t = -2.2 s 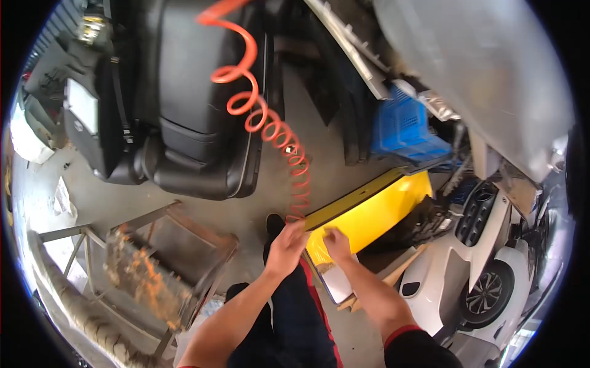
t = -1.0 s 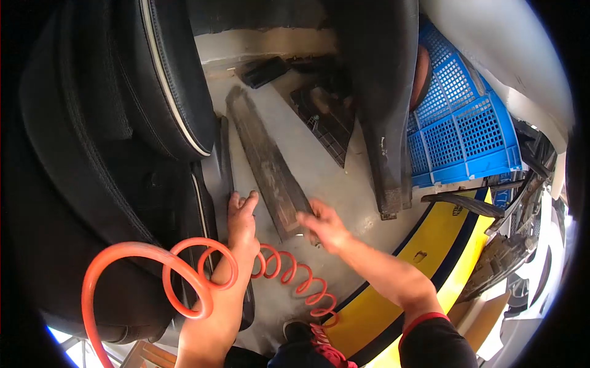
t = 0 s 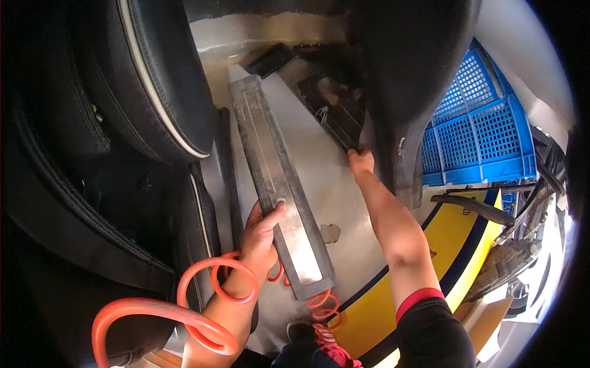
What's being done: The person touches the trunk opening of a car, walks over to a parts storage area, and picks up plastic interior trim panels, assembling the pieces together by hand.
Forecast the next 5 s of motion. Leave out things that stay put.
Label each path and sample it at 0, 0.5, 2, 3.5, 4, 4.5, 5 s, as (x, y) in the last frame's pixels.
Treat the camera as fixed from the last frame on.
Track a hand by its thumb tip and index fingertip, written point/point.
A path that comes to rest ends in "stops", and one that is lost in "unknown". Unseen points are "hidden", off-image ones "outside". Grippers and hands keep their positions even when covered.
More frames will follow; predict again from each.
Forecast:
long door sill trim with metal strip: (279, 189) (281, 190) (410, 340) stops
large black pillar trim panel: (406, 83) (406, 83) (531, 44) (388, 110) (321, 179) outside hidden
large black pillar trim panel: hidden hidden (531, 189) (434, 119) (452, 153) (464, 295) hidden
right hand: (349, 153)/(353, 147) (334, 162)/(335, 160) (492, 207)/(532, 180) (428, 199)/(460, 161) (427, 256)/(470, 219) (430, 351)/(464, 339) unknown

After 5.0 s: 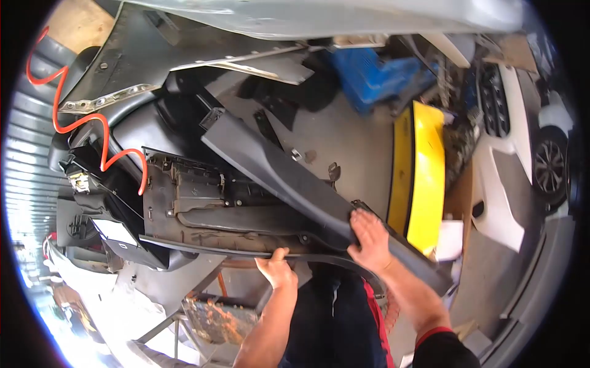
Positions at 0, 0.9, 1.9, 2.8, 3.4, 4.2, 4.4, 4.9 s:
large black pillar trim panel: (249, 219) (381, 347) outside outside outside outside outside hidden
large black pillar trim panel: (309, 193) (484, 363) hidden outside outside hidden hidden hidden
left hand: (286, 251)/(266, 237) outside/(345, 360) unknown

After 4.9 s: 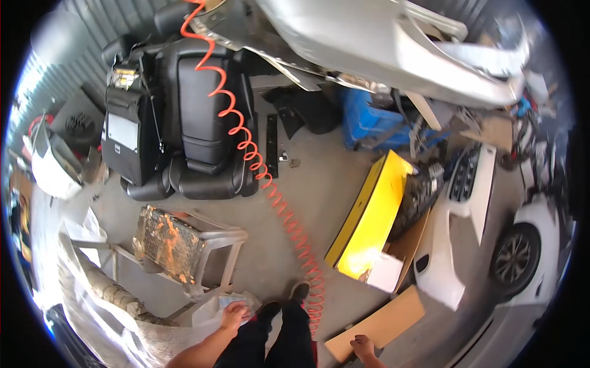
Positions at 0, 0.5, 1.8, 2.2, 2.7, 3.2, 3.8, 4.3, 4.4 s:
long door sill trim with metal strip: (272, 145) (272, 145) (272, 145) (272, 145) (272, 145) (272, 145) (272, 145) (283, 131) (288, 134)
brown neck pillow: (320, 115) (320, 115) (321, 120) (287, 136) (203, 163) (195, 170) (206, 176) stops
orange coiled air hose: (258, 166) (258, 166) (251, 155) (261, 170) (270, 161) (252, 180) (275, 117) stops
left hand: (245, 307)/(245, 302) (262, 211)/(263, 211) (261, 150)/(249, 146) (268, 173)/(255, 168) (277, 178)/(261, 167) (262, 188)/(249, 183) (279, 156)/(277, 152) (289, 133)/(282, 131) (278, 132)/(270, 132)
right hand: (351, 340)/(356, 335) (336, 209)/(342, 209) (325, 116)/(325, 112) (289, 123)/(292, 120) (208, 148)/(211, 147) (206, 159)/(205, 154) (294, 141)/(293, 143) (289, 138)/(290, 138) (292, 132)/(293, 132)

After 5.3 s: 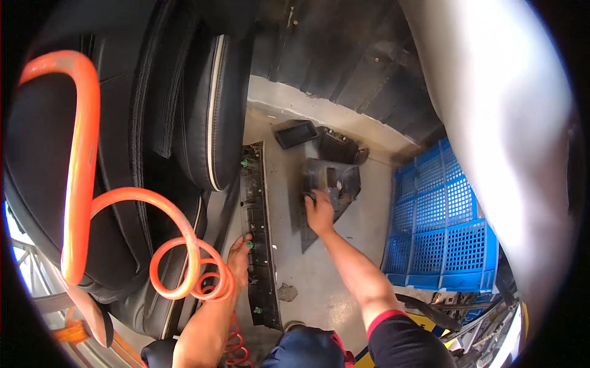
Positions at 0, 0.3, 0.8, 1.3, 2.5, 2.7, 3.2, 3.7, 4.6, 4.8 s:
long door sill trim with metal strip: (259, 235) (281, 238) (274, 262) (268, 266) (268, 268) (270, 267) (282, 259) (253, 322) hidden hidden
triangular black trim panel with cutout: (329, 193) (349, 202) (302, 242) (298, 251) (298, 252) (299, 251) (311, 251) (261, 296) hidden hidden
small black rectangular tray: (296, 134) (296, 134) (296, 134) (292, 133) (337, 152) (347, 153) (375, 280) outside hidden hidden
curved black plastic cover: (339, 147) (339, 147) (339, 147) (339, 147) (344, 155) (352, 155) (378, 239) outside hidden hidden
left hand: (249, 239)/(255, 237) (268, 237)/(280, 238) (264, 254)/(272, 250) (263, 257)/(264, 255) (265, 258)/(265, 256) (264, 259)/(265, 256) (276, 262)/(274, 257) outside/(249, 361) unknown
right hand: (309, 200)/(316, 193) (353, 256)/(353, 244) (338, 230)/(334, 224) (291, 159)/(291, 139) (329, 169)/(338, 149) (344, 164)/(347, 152) (389, 260)/(395, 249) outside unknown

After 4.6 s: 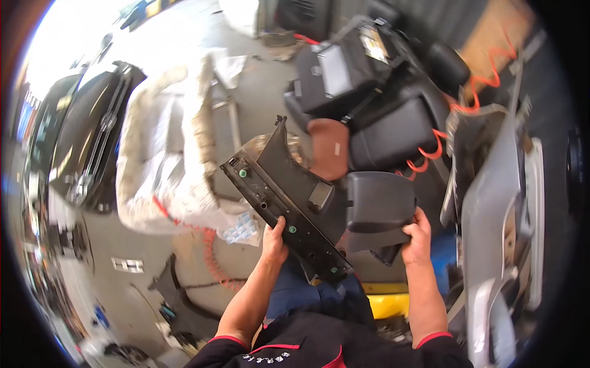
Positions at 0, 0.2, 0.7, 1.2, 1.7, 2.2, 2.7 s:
long door sill trim with metal strip: (286, 221) (215, 245) (143, 299) (130, 309) (122, 308) (103, 308) (104, 321)
triangular black trim panel with cutout: (297, 177) (218, 208) (118, 281) (112, 305) (109, 313) (96, 310) (104, 333)
small black rectangular tray: (387, 252) (280, 268) (124, 309) (108, 292) (96, 294) hidden hidden
curved black plastic cover: (380, 208) (302, 199) (135, 280) (121, 282) (109, 292) (89, 294) (100, 312)
left hand: (282, 219)/(285, 213) (215, 244)/(218, 238) (143, 298)/(144, 294) (131, 310)/(130, 306) (121, 312)/(121, 307) (102, 309)/(102, 305) (103, 321)/(102, 318)
right hand: (404, 230)/(404, 208) (335, 225)/(328, 193) (132, 272)/(127, 265) (119, 278)/(119, 275) (106, 289)/(107, 285) (86, 292)/(84, 283) (93, 303)/(90, 302)

